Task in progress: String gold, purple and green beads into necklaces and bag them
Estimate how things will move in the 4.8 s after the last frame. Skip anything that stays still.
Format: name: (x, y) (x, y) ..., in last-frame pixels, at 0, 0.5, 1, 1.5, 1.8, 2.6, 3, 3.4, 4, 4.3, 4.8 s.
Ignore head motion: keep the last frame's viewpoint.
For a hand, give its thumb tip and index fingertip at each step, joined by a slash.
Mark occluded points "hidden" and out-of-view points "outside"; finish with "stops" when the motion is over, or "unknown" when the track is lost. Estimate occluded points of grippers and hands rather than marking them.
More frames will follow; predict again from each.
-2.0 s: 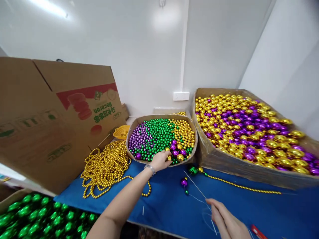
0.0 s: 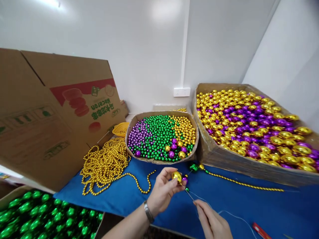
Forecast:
long threaded beading needle: (189, 194) (187, 195) (186, 193) (187, 193) (186, 194) hidden hidden (179, 180) (180, 183) (180, 182) (182, 188)
medium gold bead: (177, 177) (176, 179) (175, 177) (175, 179) (177, 181) hidden hidden (186, 190) (187, 192) stops
small purple bead: hidden hidden hidden hidden hidden hidden hidden (167, 166) (168, 168) (170, 168) (175, 179)
left hand: (177, 179)/(176, 171) (176, 181)/(174, 172) (176, 181)/(174, 172) (177, 183)/(175, 174) (179, 184)/(177, 176) (142, 139)/(142, 139) (147, 141)/(147, 140) (167, 164)/(169, 162) (168, 167)/(171, 166) (169, 167)/(169, 167) (178, 180)/(175, 175)
right hand: (200, 210)/(194, 202) (197, 209)/(191, 201) (198, 209)/(193, 201) (198, 209)/(192, 202) (194, 205)/(189, 199) unknown

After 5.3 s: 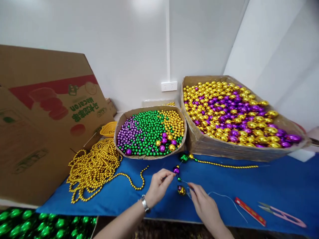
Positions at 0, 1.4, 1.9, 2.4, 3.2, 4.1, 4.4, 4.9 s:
long threaded beading needle: (183, 182) (261, 161) (217, 164) (189, 175) (173, 192) (175, 198) (168, 182) (173, 178)
medium gold bead: (182, 191) (165, 175) stops
small purple bead: (179, 188) (165, 182) stops
large green bead: hidden hidden hidden (71, 232) (151, 178) (163, 189) (176, 192) (182, 189)
right hand: (190, 189)/(186, 183) (255, 180)/(245, 173) (219, 183)/(212, 179) (200, 193)/(194, 187) (189, 211)/(182, 204) (184, 209)/(178, 203) (187, 206)/(181, 200) (193, 204)/(186, 196)

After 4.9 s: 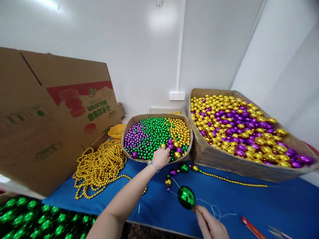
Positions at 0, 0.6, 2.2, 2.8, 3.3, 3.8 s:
long threaded beading needle: (177, 185) (177, 185) (190, 179) (187, 177) (184, 182) (183, 187)
large green bead: (186, 197) (185, 197) (201, 190) (197, 189) (195, 193) (192, 199)
small gold bead: hidden hidden hidden (180, 166) (177, 173) (185, 190)
left hand: (171, 157)/(170, 151) (166, 158)/(168, 157) (187, 141)/(189, 139) (179, 163)/(181, 162) (181, 173)/(182, 172) (183, 180)/(184, 182)
right hand: (197, 214)/(190, 205) (196, 214)/(190, 207) (208, 209)/(201, 202) (205, 209)/(199, 201) (206, 213)/(200, 204) (200, 206)/(196, 201)

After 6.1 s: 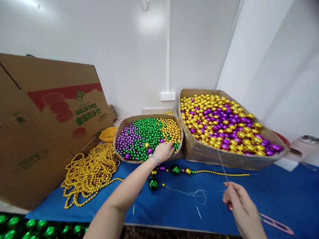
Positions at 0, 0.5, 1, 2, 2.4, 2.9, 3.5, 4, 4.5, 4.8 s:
long threaded beading needle: (223, 166) (194, 178) (180, 189) (180, 190) (180, 188) (180, 194) (176, 186) stops
medium purple bead: (171, 149) (169, 154) (166, 167) (164, 169) (161, 174) (164, 181) (185, 195) stops
left hand: (174, 149)/(173, 148) (171, 153)/(170, 148) (164, 163)/(165, 161) (163, 165)/(164, 162) (162, 174)/(162, 165) (167, 185)/(168, 173) (161, 167)/(162, 162) (151, 157)/(152, 156) (162, 167)/(164, 164) (163, 168)/(162, 165)
right hand: (229, 186)/(225, 185) (205, 198)/(201, 196) (196, 208)/(192, 205) (195, 209)/(191, 207) (199, 208)/(193, 203) (197, 209)/(192, 203) (195, 207)/(191, 202) (195, 206)/(190, 201) (192, 206)/(188, 200) (193, 207)/(189, 203)

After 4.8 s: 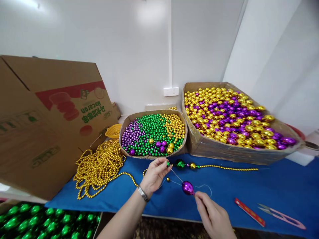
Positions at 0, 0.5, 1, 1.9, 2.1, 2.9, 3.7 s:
long threaded beading needle: (179, 178) (180, 177) (185, 172) (182, 173) (183, 175) (177, 177) (179, 180)
medium purple bead: (188, 188) (187, 185) (194, 184) (192, 185) (193, 186) (188, 187) (186, 190)
small green bead: (168, 164) (178, 170) (188, 176) (186, 177) (186, 177) (180, 180) (181, 183)
medium gold bead: (169, 151) (169, 151) (171, 150) (170, 161) (165, 157) (170, 171) (173, 174)
left hand: (167, 163)/(166, 160) (175, 166)/(174, 161) (175, 152)/(174, 148) (168, 159)/(169, 153) (163, 157)/(165, 151) (174, 177)/(174, 164) (181, 181)/(175, 168)

